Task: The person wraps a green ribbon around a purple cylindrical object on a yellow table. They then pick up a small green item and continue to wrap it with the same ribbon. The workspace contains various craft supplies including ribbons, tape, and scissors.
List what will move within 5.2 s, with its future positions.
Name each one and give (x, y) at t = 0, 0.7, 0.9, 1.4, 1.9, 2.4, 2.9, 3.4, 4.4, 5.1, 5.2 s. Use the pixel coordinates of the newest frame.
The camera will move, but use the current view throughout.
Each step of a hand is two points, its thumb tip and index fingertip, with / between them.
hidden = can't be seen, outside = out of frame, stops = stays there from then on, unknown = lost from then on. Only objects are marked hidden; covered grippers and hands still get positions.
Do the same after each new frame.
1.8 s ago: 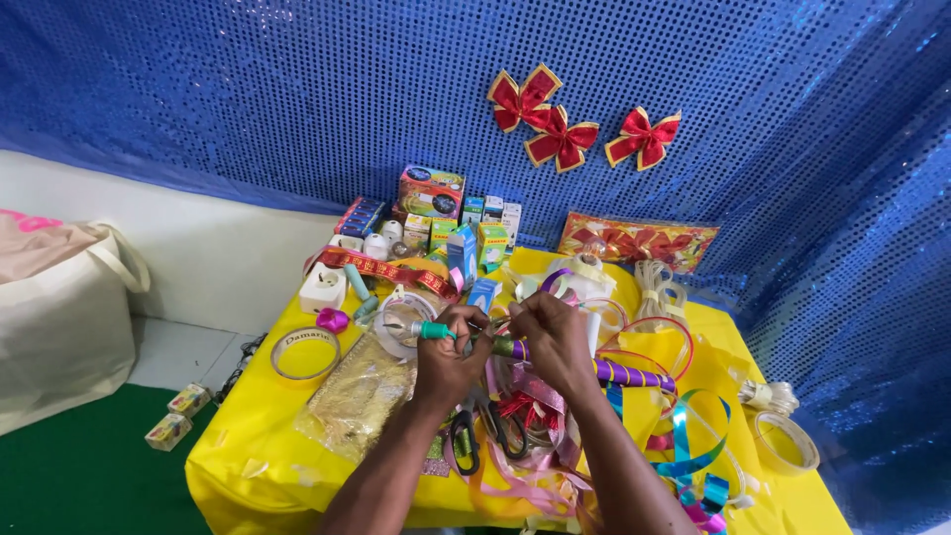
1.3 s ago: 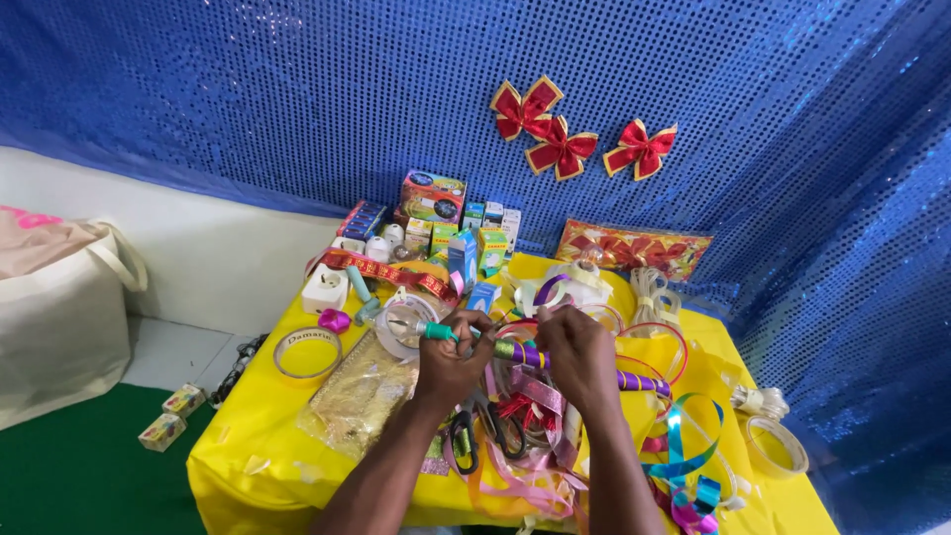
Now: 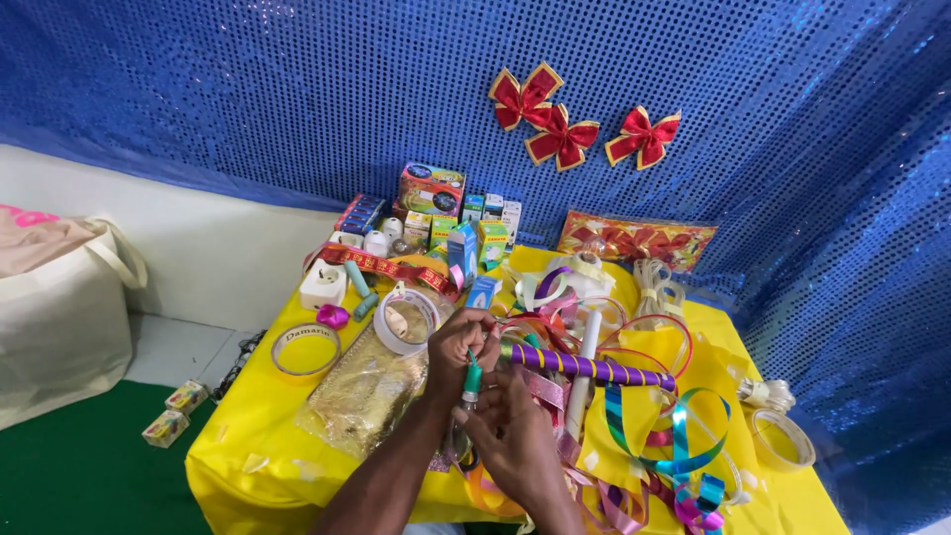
small green ribbon-wrapped socket: (473, 379) (526, 375) (530, 369) (516, 370) (507, 362) (516, 367) (509, 360) (507, 359) hidden (423, 295) (426, 297)
small clear light bulb: (464, 431) (504, 409) (510, 404) (520, 402) (531, 401) (533, 402) (529, 396) (535, 397) (542, 393) (530, 300) (523, 298)
left hand: (496, 333)/(491, 341) (477, 316)/(464, 307) (485, 338)/(478, 334) (517, 367)/(507, 374) (522, 365)/(496, 373) (512, 357)/(501, 363) (520, 361)/(484, 357) (520, 362)/(501, 318) (506, 350)/(498, 354) (420, 304)/(431, 288) (419, 302)/(432, 289)
right hand: (457, 413)/(482, 384) (505, 397)/(506, 378) (507, 396)/(527, 374) (513, 400)/(514, 383) (504, 400)/(521, 372) (504, 405)/(527, 376) (504, 406)/(529, 383) (512, 401)/(533, 376) (521, 404)/(539, 379) (526, 310)/(530, 291) (522, 309)/(516, 290)

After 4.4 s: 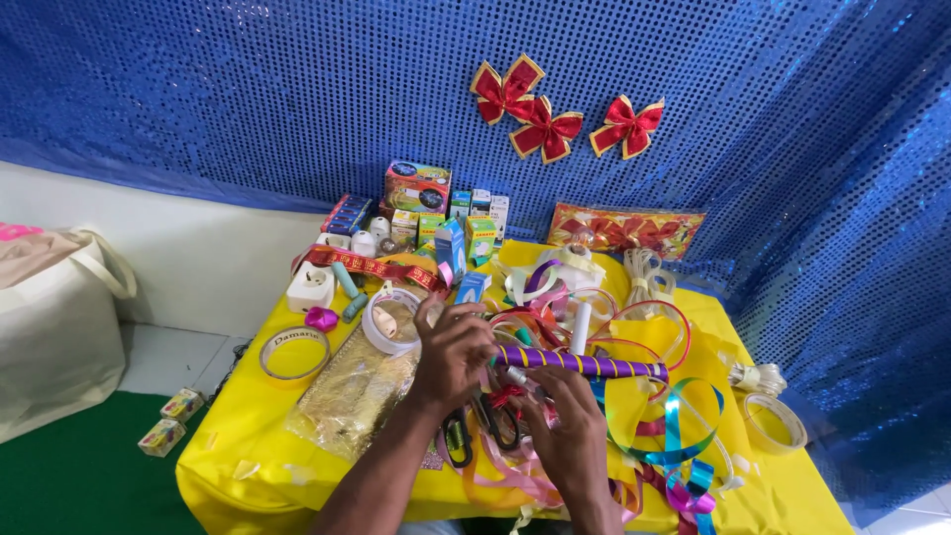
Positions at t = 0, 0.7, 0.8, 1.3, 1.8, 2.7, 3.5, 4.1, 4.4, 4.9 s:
small green ribbon-wrapped socket: hidden (410, 294) (414, 296) (406, 293) (404, 297) (409, 292) (433, 290) (434, 291) (445, 297) (469, 315)
small clear light bulb: (532, 388) (519, 295) (512, 293) hidden hidden hidden hidden hidden hidden hidden
left hand: (495, 346)/(488, 351) (407, 303)/(418, 286) (407, 301)/(420, 287) (402, 301)/(404, 286) (402, 299)/(404, 278) (423, 293)/(416, 285) (444, 299)/(433, 300) (447, 302)/(429, 293) (460, 310)/(446, 288) (483, 329)/(479, 317)
right hand: (512, 400)/(529, 373) (515, 305)/(519, 286) (512, 304)/(506, 285) (522, 314)/(516, 287) (471, 359)/(470, 342) (479, 356)/(482, 357) (478, 353)/(484, 352) (468, 362)/(477, 359) (475, 357)/(473, 356) (493, 352)/(496, 339)

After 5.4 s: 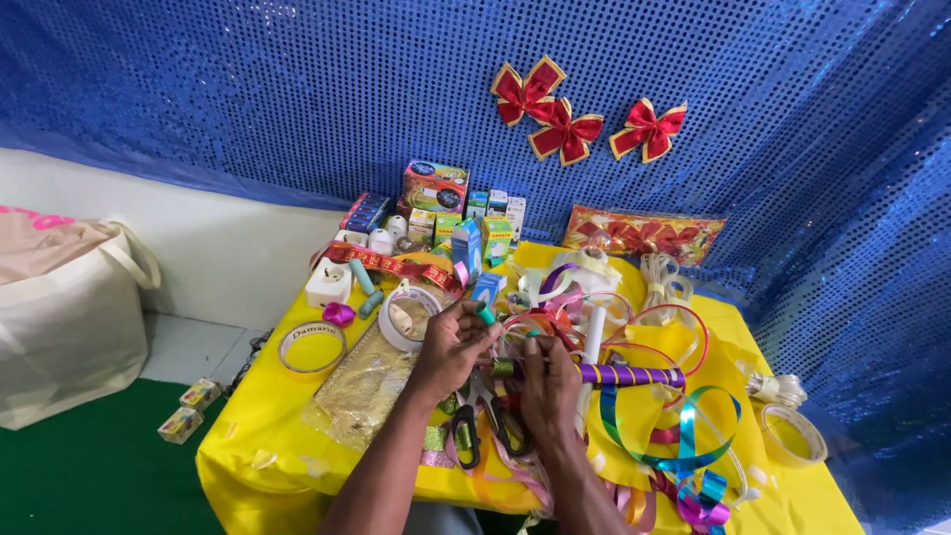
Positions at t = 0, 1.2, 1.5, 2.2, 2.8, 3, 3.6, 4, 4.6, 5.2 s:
small green ribbon-wrapped socket: (484, 314) (493, 321) (485, 312) (490, 320) (481, 319) (488, 326) (475, 321) (479, 322) (476, 323) (476, 336)
right hand: (529, 344)/(523, 351) (516, 349)/(513, 355) (528, 348)/(517, 361) (504, 354)/(508, 346) (520, 352)/(520, 343) (511, 354)/(515, 337) (513, 351)/(517, 340) (510, 350)/(514, 343) (514, 351)/(512, 347) (524, 347)/(527, 339)

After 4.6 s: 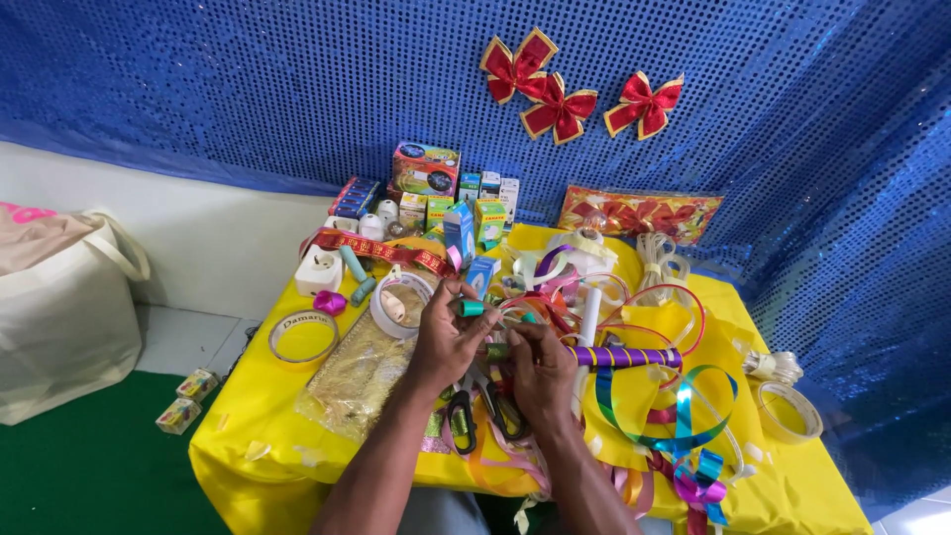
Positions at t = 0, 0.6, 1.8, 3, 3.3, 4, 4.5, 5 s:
small green ribbon-wrapped socket: (470, 308) (470, 321) (472, 327) (475, 328) (474, 328) (483, 333) (471, 329) (472, 322)
left hand: (495, 314)/(476, 300) (503, 321)/(495, 313) (504, 324)/(497, 318) (502, 327)/(498, 323) (504, 328)/(500, 323) (514, 335)/(508, 323) (501, 324)/(492, 309) (504, 318)/(491, 305)
right hand: (510, 335)/(507, 331) (520, 331)/(522, 323) (518, 329)/(523, 323) (515, 337)/(518, 338) (513, 335)/(517, 339) (527, 331)/(523, 344) (547, 328)/(528, 345) (531, 330)/(525, 338)

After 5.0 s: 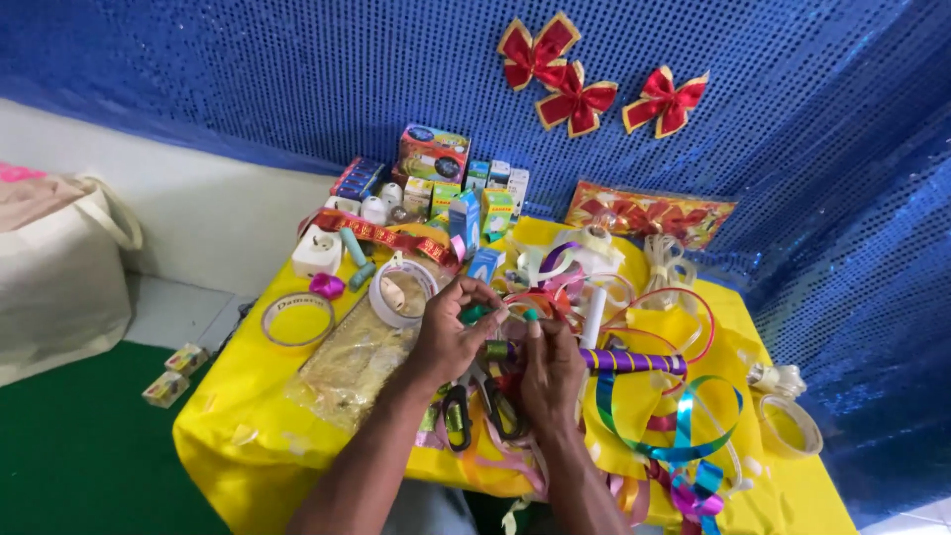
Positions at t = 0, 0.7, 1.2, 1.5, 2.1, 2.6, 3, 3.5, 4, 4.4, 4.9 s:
small green ribbon-wrapped socket: (474, 314) (480, 315) (484, 328) (478, 323) (478, 325) (484, 331) (475, 325) stops
left hand: (507, 312)/(494, 298) (509, 320)/(502, 307) (517, 338)/(512, 319) (510, 326)/(500, 311) (505, 329)/(497, 307) (509, 336)/(505, 308) (502, 330)/(496, 302) (508, 336)/(504, 305) (508, 328)/(499, 305) (509, 324)/(501, 311) (509, 324)/(508, 321)

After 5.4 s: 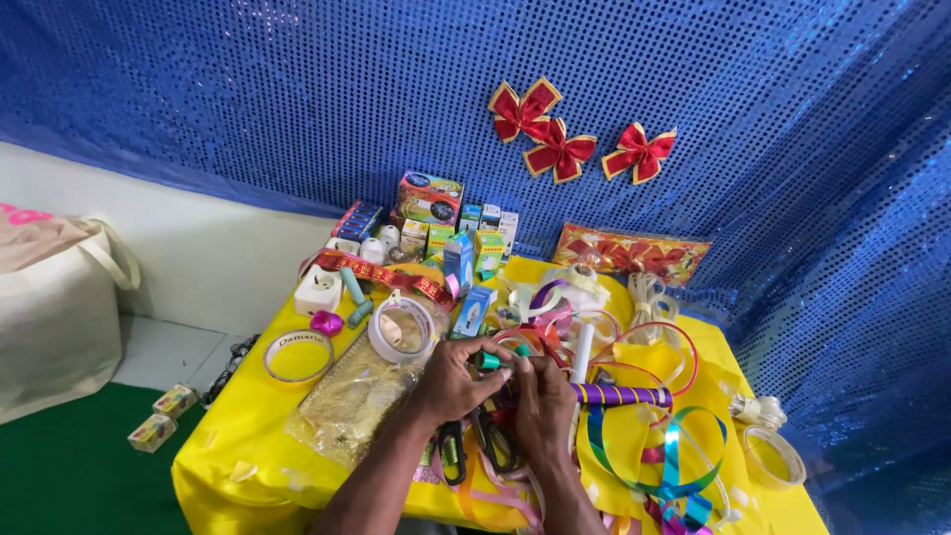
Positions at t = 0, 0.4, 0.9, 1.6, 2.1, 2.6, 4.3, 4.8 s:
small green ribbon-wrapped socket: (487, 361) (494, 345) (490, 344) (472, 331) (469, 331) (426, 309) (443, 321) (441, 319)
left hand: (510, 372)/(513, 361) (508, 361)/(502, 337) (502, 359)/(495, 343) (497, 343)/(480, 333) (495, 345)/(479, 331) (450, 305)/(436, 303) (470, 322)/(464, 315) (467, 319)/(461, 312)
right hand: (523, 361)/(519, 376) (523, 363)/(516, 387) (515, 366)/(514, 386) (508, 366)/(503, 378) (514, 369)/(504, 387) (459, 383)/(462, 375) unknown

